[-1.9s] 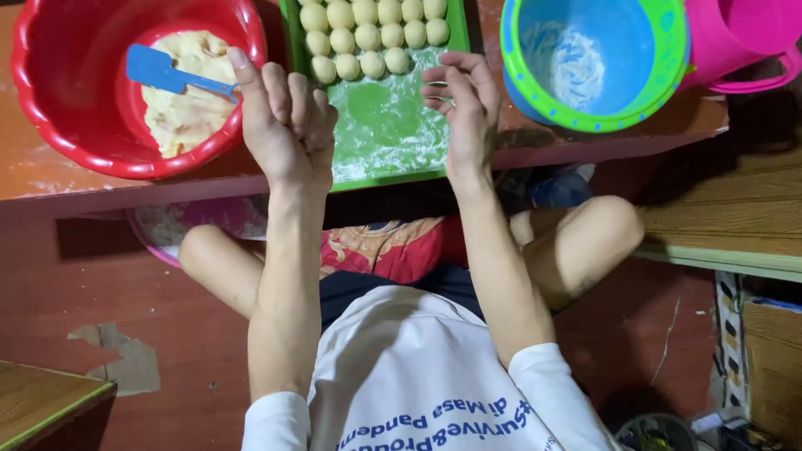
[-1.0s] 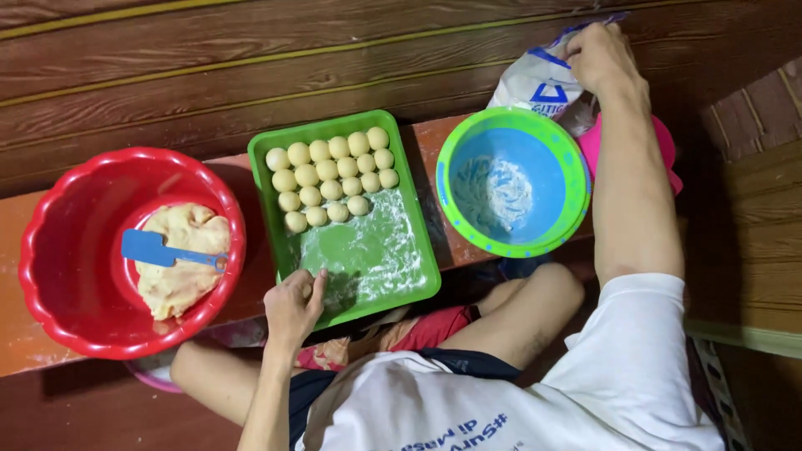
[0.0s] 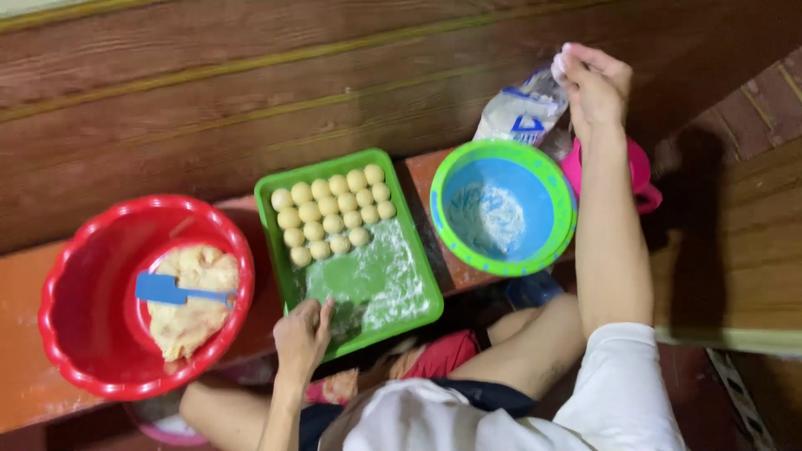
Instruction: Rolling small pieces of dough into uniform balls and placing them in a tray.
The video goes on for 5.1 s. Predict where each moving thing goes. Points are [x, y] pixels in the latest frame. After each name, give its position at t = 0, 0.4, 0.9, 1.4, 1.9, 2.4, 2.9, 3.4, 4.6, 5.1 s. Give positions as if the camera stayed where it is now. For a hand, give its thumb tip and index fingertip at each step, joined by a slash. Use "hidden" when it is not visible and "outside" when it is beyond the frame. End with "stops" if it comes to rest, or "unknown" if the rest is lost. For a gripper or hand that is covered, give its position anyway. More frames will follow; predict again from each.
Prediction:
small pale dough piece: hidden hidden hidden [295, 289] [293, 288] [294, 290] [309, 262] [334, 267] [316, 260] [318, 267]
left hand: [325, 302]/[313, 326] [296, 278]/[316, 291] [280, 282]/[308, 288] [307, 280]/[311, 282] [302, 291]/[302, 278] [298, 292]/[301, 281] [321, 272]/[314, 257] [329, 271]/[327, 291] [322, 268]/[319, 246] [306, 266]/[322, 282]
right hand: [566, 61]/[568, 49] [378, 222]/[380, 208] [366, 270]/[349, 257] [334, 301]/[326, 276] [329, 296]/[325, 271] [352, 293]/[358, 264] [353, 258]/[352, 256] [351, 255]/[342, 247] [368, 249]/[357, 245] [365, 250]/[359, 240]

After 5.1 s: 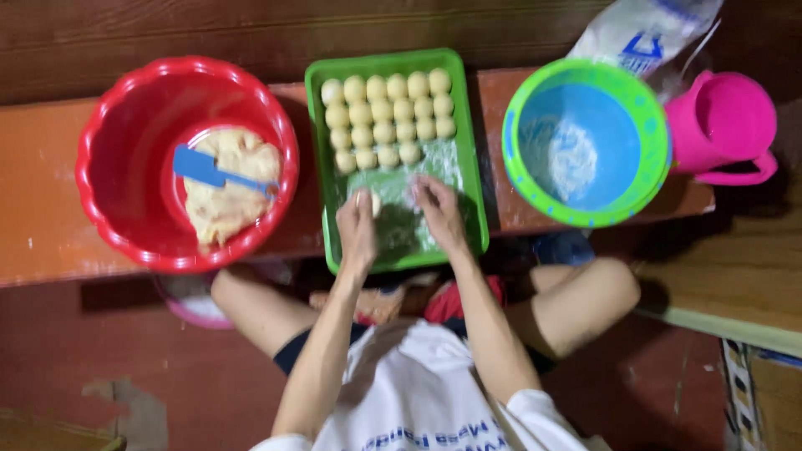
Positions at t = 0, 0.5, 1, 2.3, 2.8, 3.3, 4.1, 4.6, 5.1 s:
small pale dough piece: [373, 203] [347, 198] hidden hidden [368, 238] hidden hidden hidden hidden
left hand: [362, 201]/[375, 219] [332, 180]/[348, 193] [338, 198]/[356, 158] [341, 198]/[363, 149] [302, 205]/[346, 148] [321, 212]/[368, 182] [318, 200]/[363, 160] [322, 193]/[362, 144] [315, 195]/[362, 153]
right hand: [417, 195]/[411, 184] [416, 189]/[410, 186] [368, 200]/[363, 157] [352, 176]/[373, 123] [365, 189]/[367, 128] [351, 255]/[342, 181] [366, 210]/[356, 146] [368, 207]/[366, 135] [345, 217]/[340, 153]

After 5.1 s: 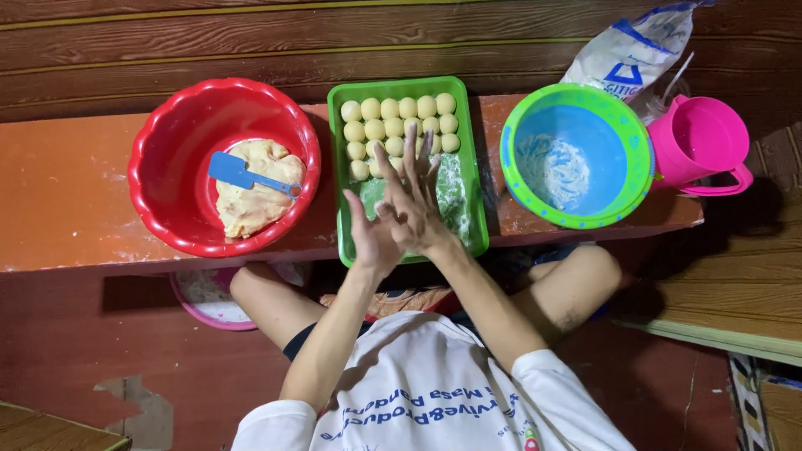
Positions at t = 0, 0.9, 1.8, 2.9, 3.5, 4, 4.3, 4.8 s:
small pale dough piece: hidden hidden hidden hidden hidden [395, 234] [389, 236] [379, 239]
left hand: [344, 192]/[384, 159] [334, 202]/[387, 172] [347, 211]/[389, 189] [337, 213]/[389, 187] [327, 207]/[372, 176] [319, 201]/[380, 166] [333, 205]/[392, 173] [314, 208]/[365, 156]
right hand: [370, 211]/[367, 155] [357, 259]/[350, 189] [369, 231]/[368, 165] [378, 219]/[368, 159] [348, 243]/[340, 184] [379, 221]/[379, 157] [386, 209]/[385, 146] [380, 221]/[379, 157]

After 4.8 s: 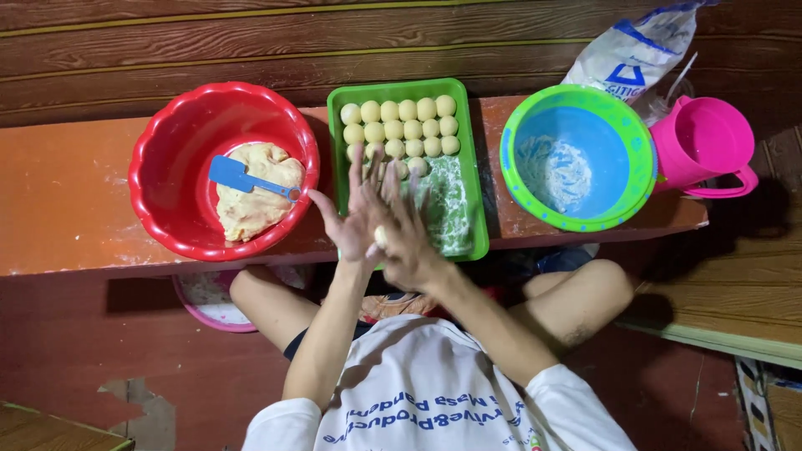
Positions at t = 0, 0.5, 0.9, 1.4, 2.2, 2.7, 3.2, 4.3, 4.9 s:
small pale dough piece: [381, 236] hidden hidden hidden [383, 222] hidden hidden [422, 214] [421, 213]
left hand: [316, 204]/[369, 152] [329, 195]/[388, 164] [334, 204]/[391, 174] [332, 216]/[389, 179] [343, 193]/[393, 209] [317, 199]/[377, 157] [331, 213]/[389, 181] [400, 228]/[394, 209] [402, 228]/[398, 216]
right hand: [383, 217]/[383, 153] [349, 267]/[338, 201] [367, 249]/[360, 188] [382, 233]/[373, 171] [366, 233]/[364, 164] [357, 257]/[340, 188] [360, 217]/[359, 160] [420, 223]/[416, 205] [429, 209]/[451, 224]

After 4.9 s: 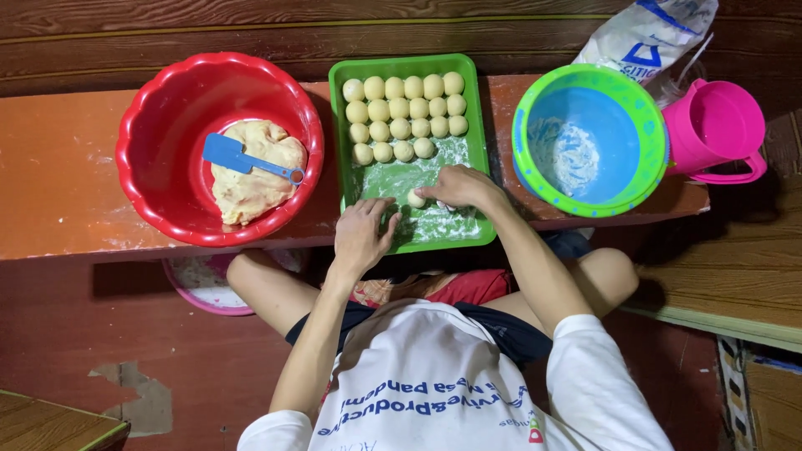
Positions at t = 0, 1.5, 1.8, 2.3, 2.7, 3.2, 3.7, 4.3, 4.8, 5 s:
left hand: [399, 214]/[394, 201] [403, 216]/[398, 202] [404, 218]/[398, 203] [402, 216]/[398, 203] [402, 218]/[397, 203] [406, 219]/[400, 204] [407, 219]/[401, 206] [410, 224]/[400, 208] [422, 235]/[407, 213] [422, 238]/[409, 216]
right hand: [425, 193]/[447, 209] [419, 211]/[433, 194] [421, 204]/[433, 189] [418, 204]/[434, 184] [417, 205]/[435, 197] [412, 194]/[437, 191] [432, 186]/[440, 187] [425, 213]/[417, 187] [418, 218]/[403, 191] [420, 215]/[401, 189]

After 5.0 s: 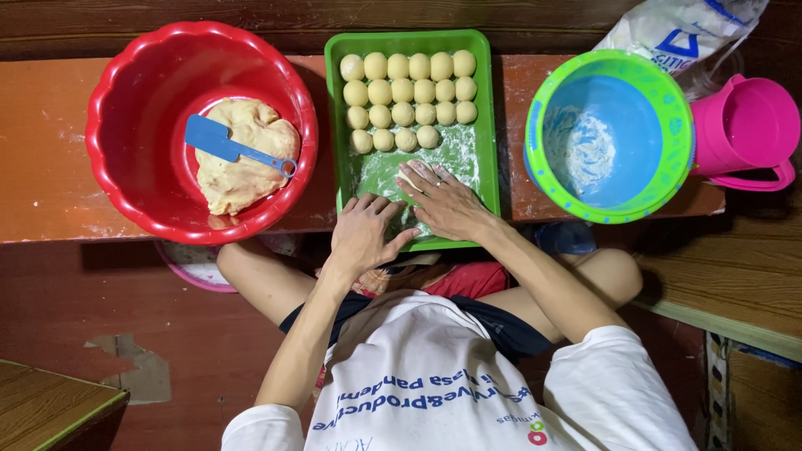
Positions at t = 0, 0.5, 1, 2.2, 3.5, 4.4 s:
small pale dough piece: [411, 183] [410, 176] [415, 180] [415, 183] [411, 179] [378, 194]
left hand: [416, 233]/[403, 208] [402, 235]/[412, 180] [408, 242]/[423, 182] [385, 217]/[377, 191] [382, 212]/[382, 205] [376, 211]/[379, 206]
right hand: [415, 207]/[396, 178] [452, 180]/[440, 158] [451, 188]/[441, 178] [431, 212]/[415, 188] [412, 183]/[425, 172] [401, 215]/[385, 198]

